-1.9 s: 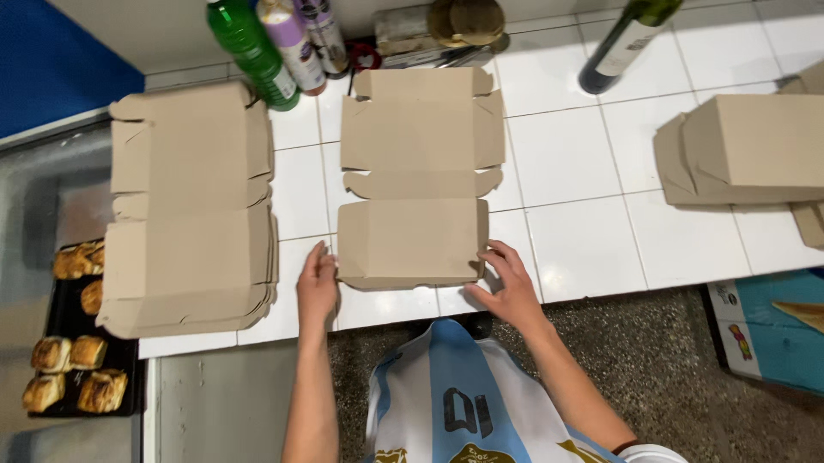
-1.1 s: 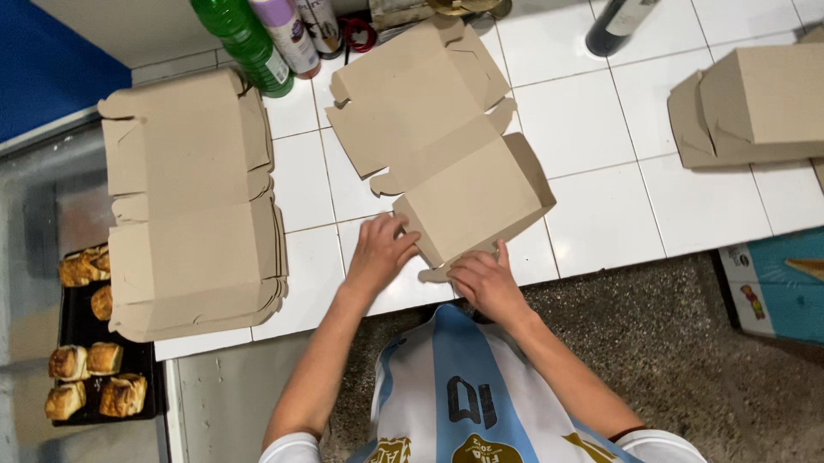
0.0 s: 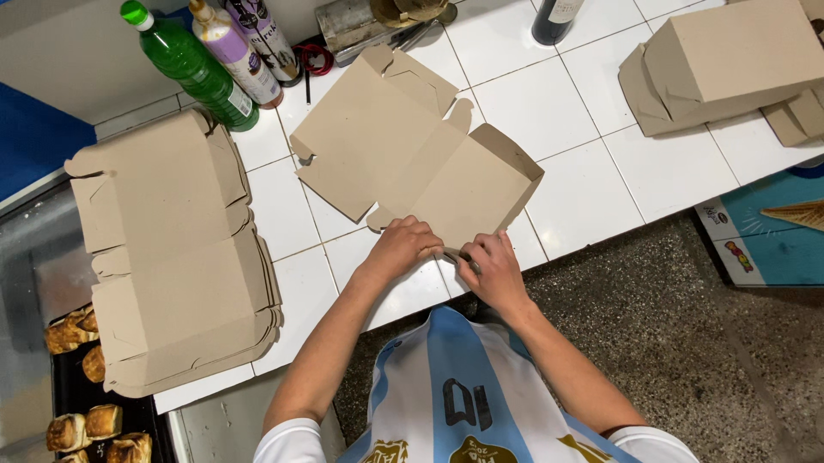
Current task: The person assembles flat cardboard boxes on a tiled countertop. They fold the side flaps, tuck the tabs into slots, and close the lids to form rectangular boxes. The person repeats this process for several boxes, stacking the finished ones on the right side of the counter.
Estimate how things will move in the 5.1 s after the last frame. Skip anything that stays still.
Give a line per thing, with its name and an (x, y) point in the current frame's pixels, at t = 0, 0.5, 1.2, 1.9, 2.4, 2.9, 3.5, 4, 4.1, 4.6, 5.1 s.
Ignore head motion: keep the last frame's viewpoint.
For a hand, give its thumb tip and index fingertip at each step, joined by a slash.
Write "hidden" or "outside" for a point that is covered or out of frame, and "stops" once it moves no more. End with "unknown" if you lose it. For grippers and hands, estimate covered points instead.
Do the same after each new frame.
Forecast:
brown cardboard clamshell box: (417, 157) (423, 171) (460, 179) (469, 166) (471, 168) (475, 167) (484, 164) (488, 166) (490, 170) (490, 203) (483, 208)
left hand: (443, 251)/(441, 247) (467, 264)/(459, 257) (349, 253)/(357, 243) (378, 254)/(377, 247) (385, 239)/(386, 230) (387, 240)/(387, 235) (405, 245)/(400, 242) (414, 245)/(404, 234) (420, 247)/(402, 237) (375, 195)/(360, 186) (349, 209)/(344, 192)
right hand: (461, 257)/(467, 252) (463, 269)/(458, 247) (465, 272)/(453, 256) (429, 229)/(426, 225) (434, 231)/(428, 228) (436, 233)/(431, 230) (433, 237)/(431, 235) (436, 240)/(431, 239) (441, 248)/(436, 248) (428, 248)/(419, 233) (401, 177)/(393, 173)

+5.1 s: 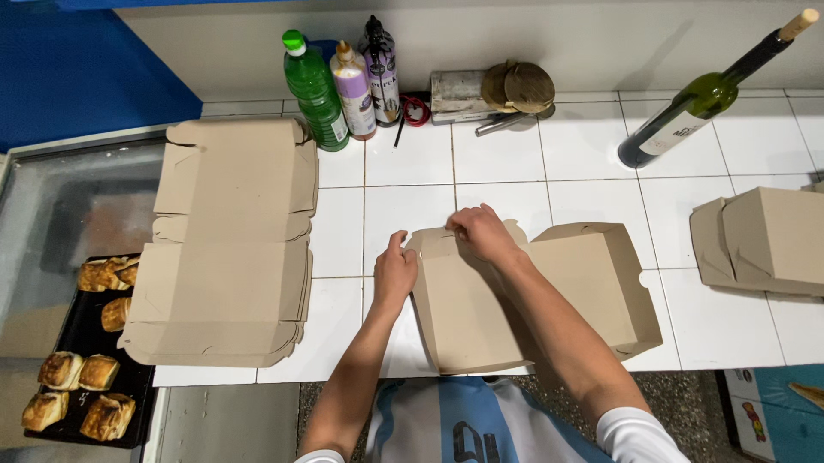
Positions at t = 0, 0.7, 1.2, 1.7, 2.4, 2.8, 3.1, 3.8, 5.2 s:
brown cardboard clamshell box: (530, 296) (538, 307) (540, 309) stops
left hand: (407, 255)/(406, 235) (425, 248)/(428, 253) (431, 246)/(441, 238) (443, 241)/(450, 238) (450, 237)/(455, 241) (452, 241)/(458, 246) (450, 237)/(453, 242) (491, 245)/(493, 230) (482, 273)/(490, 260)
right hand: (458, 237)/(452, 230) (473, 242)/(471, 237) (475, 246)/(474, 242) (478, 250)/(475, 243) (475, 246)/(469, 236) (472, 250)/(466, 241) (475, 249)/(469, 237) (529, 249)/(528, 217) (511, 261)/(498, 256)

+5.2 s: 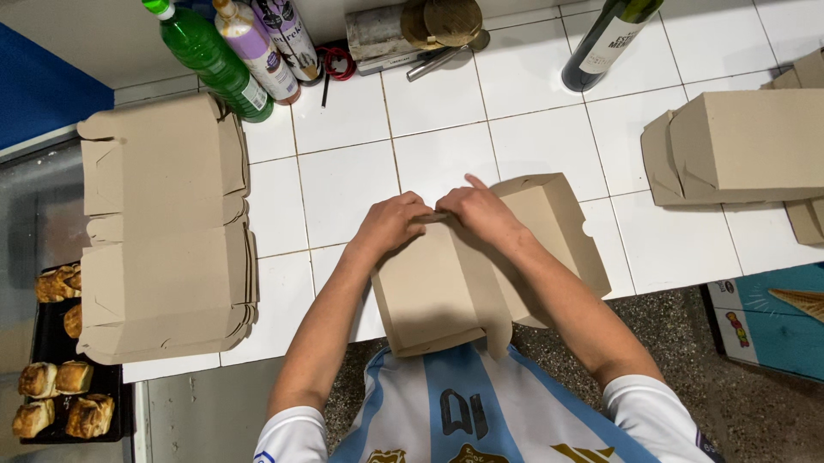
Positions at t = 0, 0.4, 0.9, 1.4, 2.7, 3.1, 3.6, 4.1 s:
brown cardboard clamshell box: (487, 264) (481, 265) (479, 267) (480, 267) (478, 279) (482, 280) (489, 280) (489, 276)
left hand: (423, 230)/(431, 216) (395, 235)/(402, 227) (415, 227)/(413, 226) (419, 228)/(411, 236) (418, 219)/(410, 231) (423, 220)/(412, 234) (423, 223)/(414, 237) (428, 228)/(422, 234)
right hand: (453, 213)/(439, 210) (441, 218)/(427, 222) (427, 227)/(429, 227) (427, 225)/(424, 222) (460, 235)/(425, 218) (451, 232)/(409, 211) (488, 220)/(475, 201) (466, 222)/(461, 220)

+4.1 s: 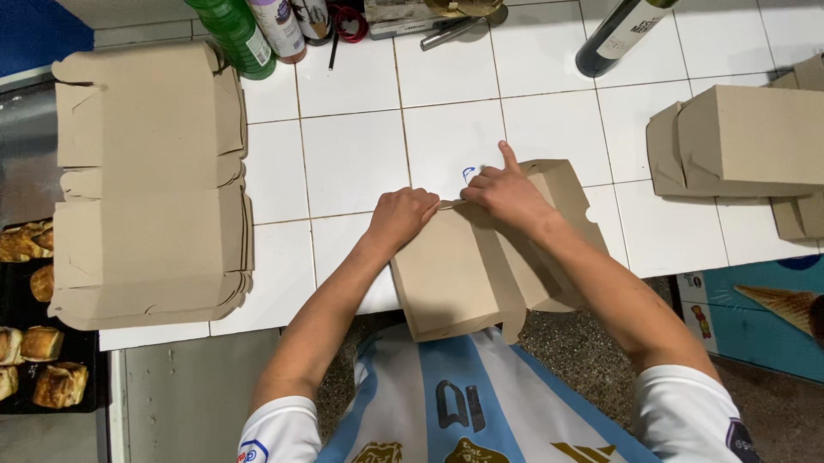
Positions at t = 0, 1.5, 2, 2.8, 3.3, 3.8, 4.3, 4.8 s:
brown cardboard clamshell box: (496, 255) (515, 249) (544, 262) (538, 260) (535, 258) (534, 260) (529, 248) (529, 244)
left hand: (439, 203)/(431, 209) (464, 200)/(458, 205) (507, 203)/(496, 202) (484, 207)/(477, 211) (492, 201)/(477, 216) (487, 199)/(474, 213) (487, 187)/(470, 195) (488, 311)/(474, 309)
right hand: (475, 200)/(469, 198) (487, 196)/(477, 197) (525, 200)/(512, 199) (519, 201)/(503, 202) (522, 202)/(503, 200) (515, 198)/(510, 190) (538, 196)/(544, 178) (513, 326)/(519, 315)

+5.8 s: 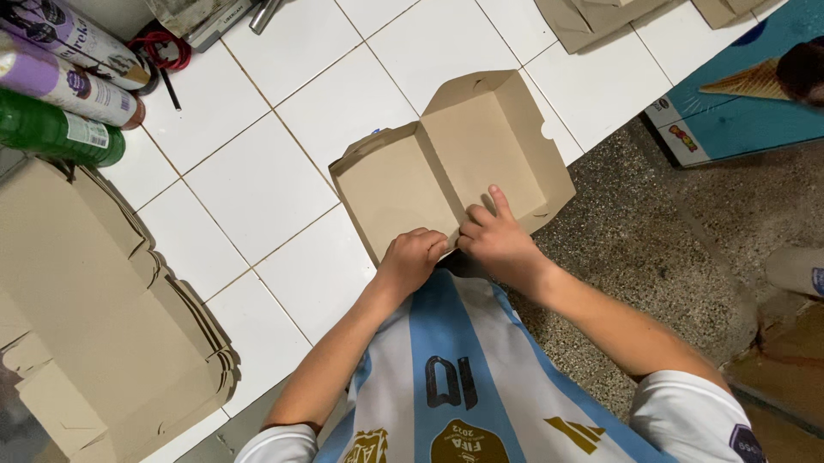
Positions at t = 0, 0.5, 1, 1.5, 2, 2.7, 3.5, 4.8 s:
brown cardboard clamshell box: (451, 174) (444, 174) (428, 183) (425, 174) (422, 183) (430, 181) (455, 175) (474, 161)
left hand: (446, 242)/(447, 248) (445, 250)/(438, 245) (361, 228)/(331, 205) (337, 229)/(310, 211) (392, 235)/(361, 212) (350, 191)/(332, 168) (385, 206)/(375, 170) (419, 225)/(401, 183)
right hand: (461, 246)/(470, 243) (452, 257)/(453, 240) (558, 201)/(564, 194) (530, 202)/(540, 180) (497, 237)/(494, 207) (464, 255)/(488, 220) (441, 252)/(436, 210) (397, 227)/(413, 191)

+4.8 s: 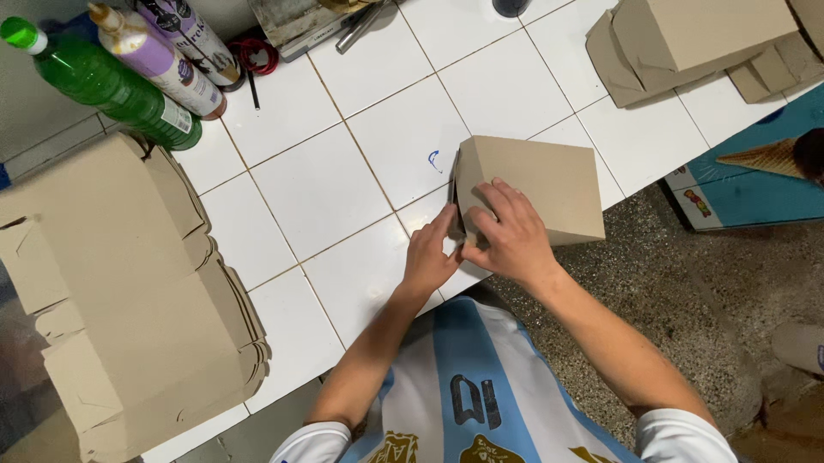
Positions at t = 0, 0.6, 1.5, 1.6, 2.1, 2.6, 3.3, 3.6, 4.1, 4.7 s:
brown cardboard clamshell box: (528, 190) (529, 190) (525, 193) (520, 195) (528, 194) (550, 181) outside outside outside outside
left hand: (462, 245)/(452, 204) (463, 235)/(455, 203) (448, 221)/(436, 199) (455, 229)/(435, 199) (462, 216)/(450, 203) (485, 202)/(475, 189) (727, 34)/(662, 19) (723, 31)/(661, 15) (718, 29)/(649, 17) (526, 272)/(499, 261)
right hand: (449, 242)/(470, 210) (466, 223)/(487, 198) (479, 233)/(486, 202) (543, 213)/(559, 188) (562, 218)/(584, 204) (597, 213)/(605, 193) outside outside outside (600, 191)/(602, 198)

